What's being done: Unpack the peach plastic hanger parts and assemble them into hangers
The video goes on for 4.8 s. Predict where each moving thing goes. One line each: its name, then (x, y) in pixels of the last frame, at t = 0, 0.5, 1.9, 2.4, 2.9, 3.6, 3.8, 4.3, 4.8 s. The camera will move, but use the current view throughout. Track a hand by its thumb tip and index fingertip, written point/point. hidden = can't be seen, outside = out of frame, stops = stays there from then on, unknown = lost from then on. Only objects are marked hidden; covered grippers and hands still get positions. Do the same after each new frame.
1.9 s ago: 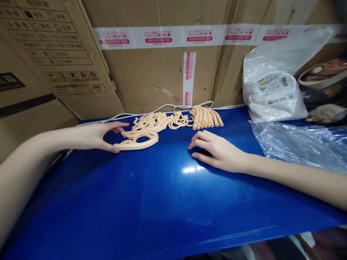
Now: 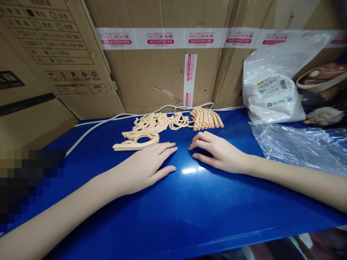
peach hanger hook: hidden hidden hidden hidden hidden hidden hidden (182, 121) (188, 126)
left hand: (176, 168)/(180, 149) (176, 168)/(180, 150) (177, 164)/(180, 156) (177, 164)/(178, 159) (176, 164)/(177, 159) (175, 163)/(172, 160) stops
right hand: (195, 156)/(190, 152) (216, 122)/(215, 123) (202, 164)/(204, 165) (202, 166)/(193, 157) (200, 165)/(191, 157) (193, 126)/(192, 125) (186, 123)/(189, 123) (182, 122)/(185, 124) (187, 126)/(188, 128)

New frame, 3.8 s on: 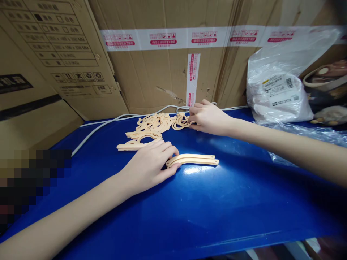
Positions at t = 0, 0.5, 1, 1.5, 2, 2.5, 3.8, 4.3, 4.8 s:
peach hanger hook: hidden (185, 121) (192, 126) (199, 141) (200, 143) stops
peach notched hanger piece: hidden hidden hidden hidden hidden hidden hidden (168, 121) (178, 132)
left hand: (179, 163)/(176, 160) (179, 164)/(176, 160) (179, 164)/(176, 161) (179, 165)/(175, 162) (178, 164)/(174, 161) (179, 165)/(175, 160) (171, 129)/(161, 131) (170, 126)/(164, 128) (177, 129)/(169, 132)
right hand: (190, 124)/(192, 123) (186, 122)/(189, 124) (191, 126)/(192, 128) (207, 148)/(210, 150) (210, 149)/(212, 152) (208, 150)/(210, 154) (210, 152)/(207, 152) stops

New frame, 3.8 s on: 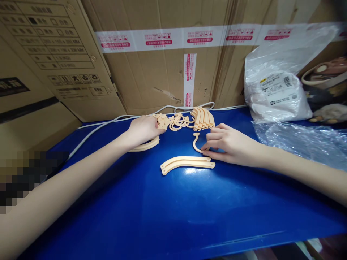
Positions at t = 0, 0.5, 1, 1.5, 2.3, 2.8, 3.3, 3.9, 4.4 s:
peach notched hanger piece: hidden (162, 123) (172, 134) (175, 136) (181, 139) (181, 143) (177, 142) stops
left hand: (166, 130)/(155, 133) (165, 127)/(159, 130) (170, 131)/(163, 134) (176, 140)/(167, 141) (180, 144)/(172, 147) (177, 147)/(170, 148) (171, 159)/(176, 152) (171, 157)/(176, 149) (173, 157)/(176, 149)
right hand: (203, 153)/(201, 153) (204, 153)/(201, 153) (203, 154)/(200, 152) (203, 154)/(199, 152) (204, 153)/(200, 152) (204, 153)/(200, 152) (202, 142)/(194, 140) stops

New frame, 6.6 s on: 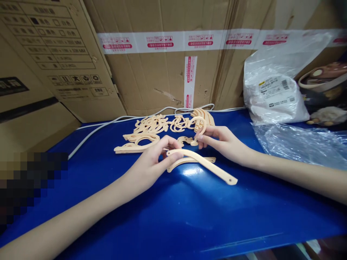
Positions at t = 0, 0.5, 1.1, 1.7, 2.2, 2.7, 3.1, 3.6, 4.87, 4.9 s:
peach curved hanger arm: (203, 161) (157, 146) (166, 153) (173, 154) (178, 154) (181, 154) (181, 156) (181, 154) stops
peach hanger hook: (202, 124) (193, 129) (194, 130) (198, 128) (195, 129) (192, 132) (192, 132) (194, 132) (196, 132) (196, 132)
left hand: (182, 151)/(180, 154) (164, 127)/(167, 135) (175, 153)/(175, 153) (180, 156)/(182, 153) (179, 157)/(183, 155) (179, 159)/(183, 155) (178, 162)/(183, 154) (179, 160)/(184, 151) (179, 161)/(181, 154) (179, 161)/(181, 154)
right hand: (196, 137)/(196, 143) (187, 142)/(187, 145) (189, 142)/(192, 137) (194, 139)/(195, 130) (193, 141)/(191, 128) (190, 143)/(187, 131) (191, 144)/(189, 132) (190, 143)/(191, 131) (191, 143)/(195, 133) (191, 143)/(195, 133)

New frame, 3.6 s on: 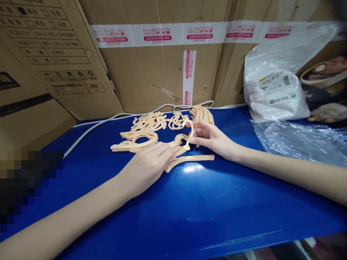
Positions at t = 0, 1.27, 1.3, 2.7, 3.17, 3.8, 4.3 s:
peach curved hanger arm: (179, 152) (181, 152) (181, 152) (181, 151) (178, 151) (159, 169) (152, 175)
peach hanger hook: (191, 129) (194, 130) (194, 130) (195, 130) (196, 130) (174, 128) (168, 128)
left hand: (176, 159)/(181, 149) (176, 159)/(179, 152) (176, 159)/(179, 152) (175, 158)/(179, 151) (176, 156)/(180, 148) (180, 149)/(175, 153) (175, 148)/(171, 147)
right hand: (188, 141)/(189, 128) (188, 141)/(192, 130) (188, 141)/(192, 130) (189, 139)/(193, 130) (188, 144)/(192, 137) (184, 161)/(182, 160) (189, 153)/(185, 158)

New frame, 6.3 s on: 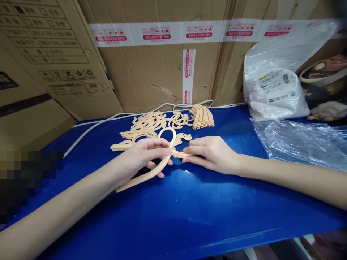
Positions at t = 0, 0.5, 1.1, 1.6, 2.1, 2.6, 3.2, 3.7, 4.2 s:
peach curved hanger arm: (149, 175) (149, 174) (151, 171) (153, 171) (161, 168) (118, 169) (121, 165) (121, 165) (179, 161)
peach curved hanger arm: (186, 155) (185, 157) (185, 158) (185, 159) (191, 157) (193, 145) (192, 135) (186, 138) (192, 136)
peach hanger hook: (173, 133) (173, 132) (178, 132) (180, 134) (181, 135) (182, 136) (183, 137) (180, 136) (183, 132)
left hand: (177, 151)/(175, 152) (178, 152)/(174, 155) (179, 153)/(177, 155) (178, 156)/(176, 156) (180, 156)/(178, 164) (176, 159)/(173, 158) (177, 158)/(178, 153) (177, 159)/(176, 158) (180, 167)/(177, 165)
right hand: (185, 160)/(184, 157) (185, 162)/(182, 159) (185, 163)/(184, 161) (185, 163)/(186, 162) (185, 162)/(189, 163) (179, 161)/(187, 146) (186, 153)/(186, 152) (183, 149)/(180, 142) (186, 141)/(187, 140)

